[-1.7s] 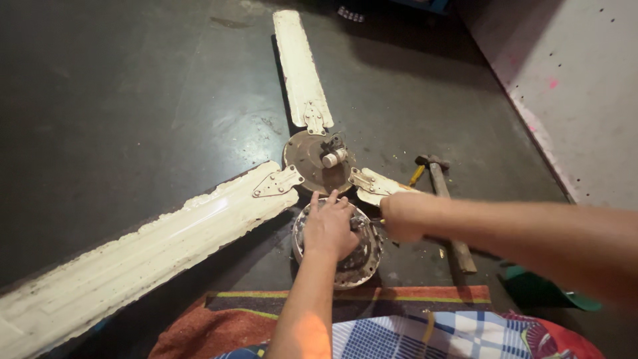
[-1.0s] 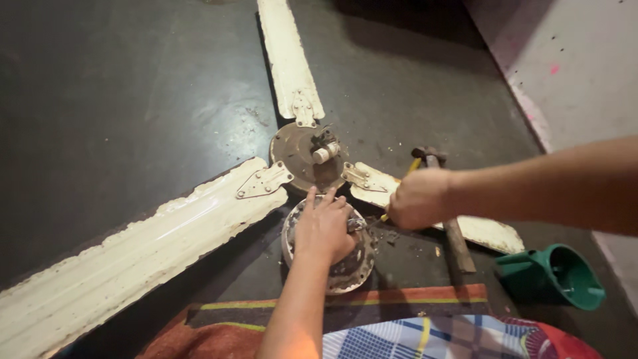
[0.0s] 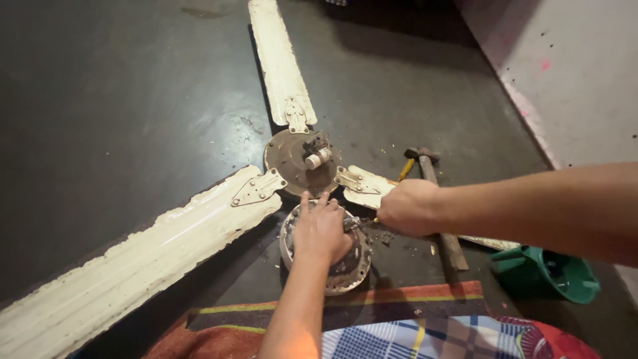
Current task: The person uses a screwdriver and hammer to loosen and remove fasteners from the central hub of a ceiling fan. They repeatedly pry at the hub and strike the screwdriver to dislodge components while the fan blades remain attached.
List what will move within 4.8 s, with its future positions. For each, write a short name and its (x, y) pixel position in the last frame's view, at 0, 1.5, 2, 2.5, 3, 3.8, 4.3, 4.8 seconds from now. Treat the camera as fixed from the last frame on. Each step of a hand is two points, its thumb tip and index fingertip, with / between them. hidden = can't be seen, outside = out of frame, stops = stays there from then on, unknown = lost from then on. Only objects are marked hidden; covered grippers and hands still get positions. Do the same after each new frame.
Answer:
screwdriver with blue handle and yellow sleeve: (377, 219) hidden (378, 212) (379, 215) (375, 218) (370, 220) (403, 216) (395, 189)
left hand: (350, 235)/(339, 213) (353, 232)/(343, 205) (351, 233)/(341, 205) (353, 235)/(341, 206) (347, 235)/(337, 211) (346, 236)/(338, 210) (337, 229)/(330, 200) (332, 235)/(314, 208)
right hand: (409, 222)/(409, 221) (395, 232)/(393, 231) (398, 212)/(404, 204) (392, 220)/(404, 211) (392, 221)/(398, 212) (391, 219)/(396, 214) (414, 213)/(416, 203) (405, 171)/(407, 166)

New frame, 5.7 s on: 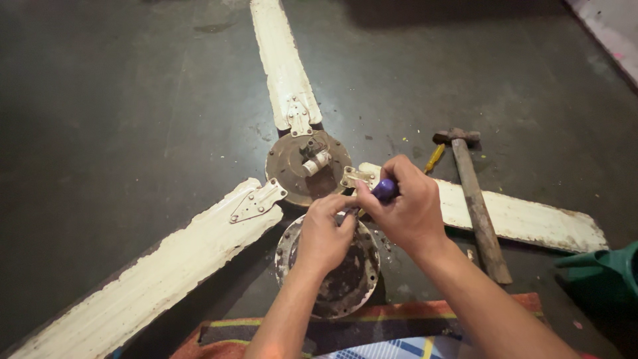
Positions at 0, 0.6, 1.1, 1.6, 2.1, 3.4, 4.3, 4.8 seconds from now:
screwdriver with blue handle and yellow sleeve: (375, 198) (372, 206) (370, 208) (375, 210) (382, 225) (352, 204) (346, 216) (360, 221)
round worn metal fan motor housing: (328, 263) (329, 267) (330, 265) (334, 271) (333, 277) (328, 271) stops
left hand: (351, 215)/(355, 201) (309, 188)/(317, 206) (314, 209)/(303, 222) (301, 206)/(298, 227) (305, 218)/(284, 240) (312, 222)/(312, 222) (313, 219)/(314, 220) (315, 218)/(316, 218)
right hand: (359, 183)/(387, 179) (368, 181)/(383, 183) (366, 181)/(381, 183) (376, 182)/(391, 186) (388, 230)/(394, 223) (355, 209)/(374, 206) (365, 205)/(370, 197) (362, 225)/(386, 205)

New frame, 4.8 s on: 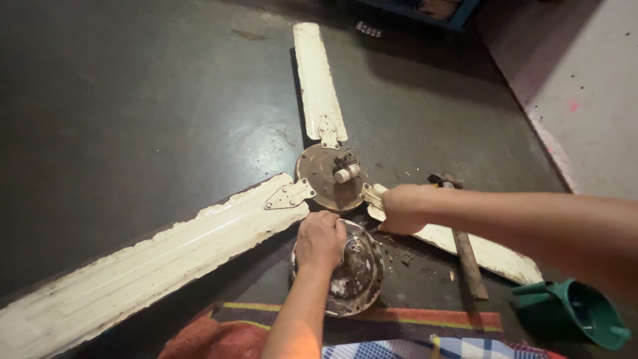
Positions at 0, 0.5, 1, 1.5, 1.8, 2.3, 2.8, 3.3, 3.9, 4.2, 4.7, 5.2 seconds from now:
screwdriver with blue handle and yellow sleeve: (380, 227) (378, 227) (377, 226) (376, 220) (376, 224) (374, 228) (373, 222) (379, 228) (391, 225) (381, 225) (391, 238) (423, 271)
round worn metal fan motor housing: (337, 266) (334, 267) (336, 267) (335, 268) (335, 267) (335, 267) (338, 267) (337, 267) (336, 262) (339, 266) (347, 276) (350, 282)
left hand: (340, 218)/(337, 219) (339, 218)/(335, 221) (341, 219)/(338, 221) (342, 219)/(338, 221) (341, 219)/(337, 221) (340, 218)/(337, 221) (341, 220)/(335, 225) (342, 219)/(334, 227) (342, 218)/(335, 224) (343, 221)/(335, 227) (330, 223)/(323, 231) (301, 252)/(285, 255)
right hand: (383, 230)/(402, 219) (382, 229)/(401, 224) (385, 223)/(406, 227) (383, 218)/(401, 224) (385, 224)/(400, 230) (380, 227)/(408, 224) (392, 218)/(394, 214) (384, 228)/(406, 228) (400, 230)/(404, 226) (400, 219)/(405, 218) (395, 249)/(401, 246) (435, 289)/(432, 271)

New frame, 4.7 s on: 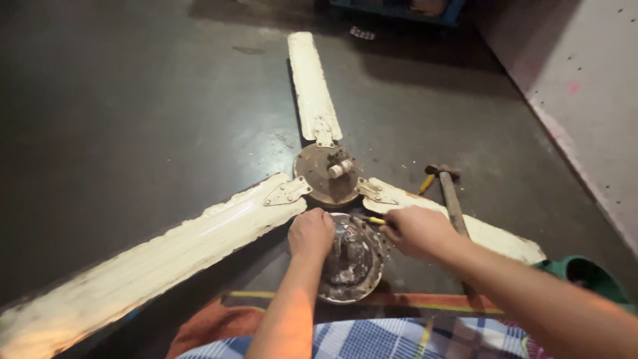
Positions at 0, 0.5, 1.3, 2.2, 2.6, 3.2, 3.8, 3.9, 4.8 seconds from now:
screwdriver with blue handle and yellow sleeve: (384, 222) (414, 250) (387, 282) (407, 247) (406, 241) (408, 241) (405, 246) stops
left hand: (326, 212)/(322, 221) (300, 241)/(287, 245) (306, 231)/(297, 229) (359, 217)/(360, 206) (366, 211)/(357, 209) (371, 213)/(364, 207) (384, 224)/(379, 213) (384, 219)/(385, 207) (370, 202)/(373, 195)
right hand: (387, 232)/(394, 229) (425, 265)/(423, 249) (411, 301)/(401, 278) (417, 271)/(425, 250) (415, 266)/(424, 247) (411, 265)/(424, 249) (398, 264)/(414, 251) stops

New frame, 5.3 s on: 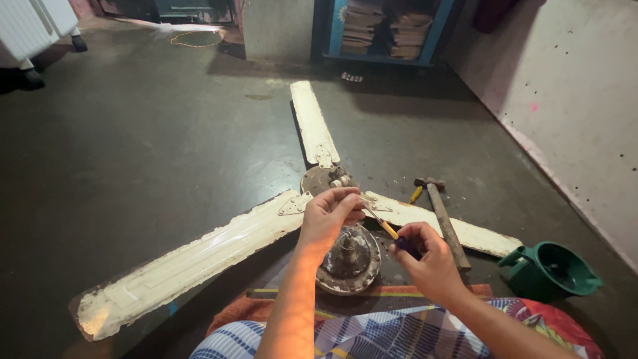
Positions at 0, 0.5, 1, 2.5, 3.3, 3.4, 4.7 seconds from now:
screwdriver with blue handle and yellow sleeve: (392, 232) (389, 221) (411, 270) hidden (394, 250) stops
left hand: (353, 199)/(357, 193) (343, 196)/(348, 194) (348, 220)/(339, 213) (361, 243)/(349, 239) (369, 249)/(357, 239) (367, 252)/(358, 241) (366, 245)/(356, 237)
right hand: (392, 249)/(402, 238) (395, 237)/(400, 221) (418, 272)/(415, 264) (391, 273)/(395, 272) (405, 249)/(411, 244) (405, 251)/(414, 241) (394, 245)/(410, 246)

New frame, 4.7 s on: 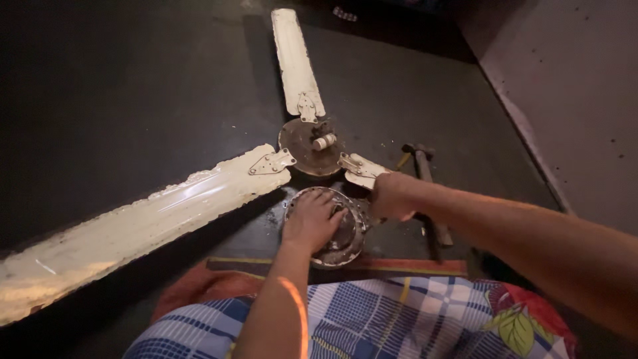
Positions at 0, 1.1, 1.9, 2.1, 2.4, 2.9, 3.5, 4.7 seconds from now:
right hand: (376, 214)/(392, 216) (389, 217)/(395, 219) (393, 231)/(393, 227) (391, 223)/(406, 223) (395, 217)/(401, 213) (394, 217)/(410, 213) (385, 215)/(398, 212) (395, 216)/(401, 213)

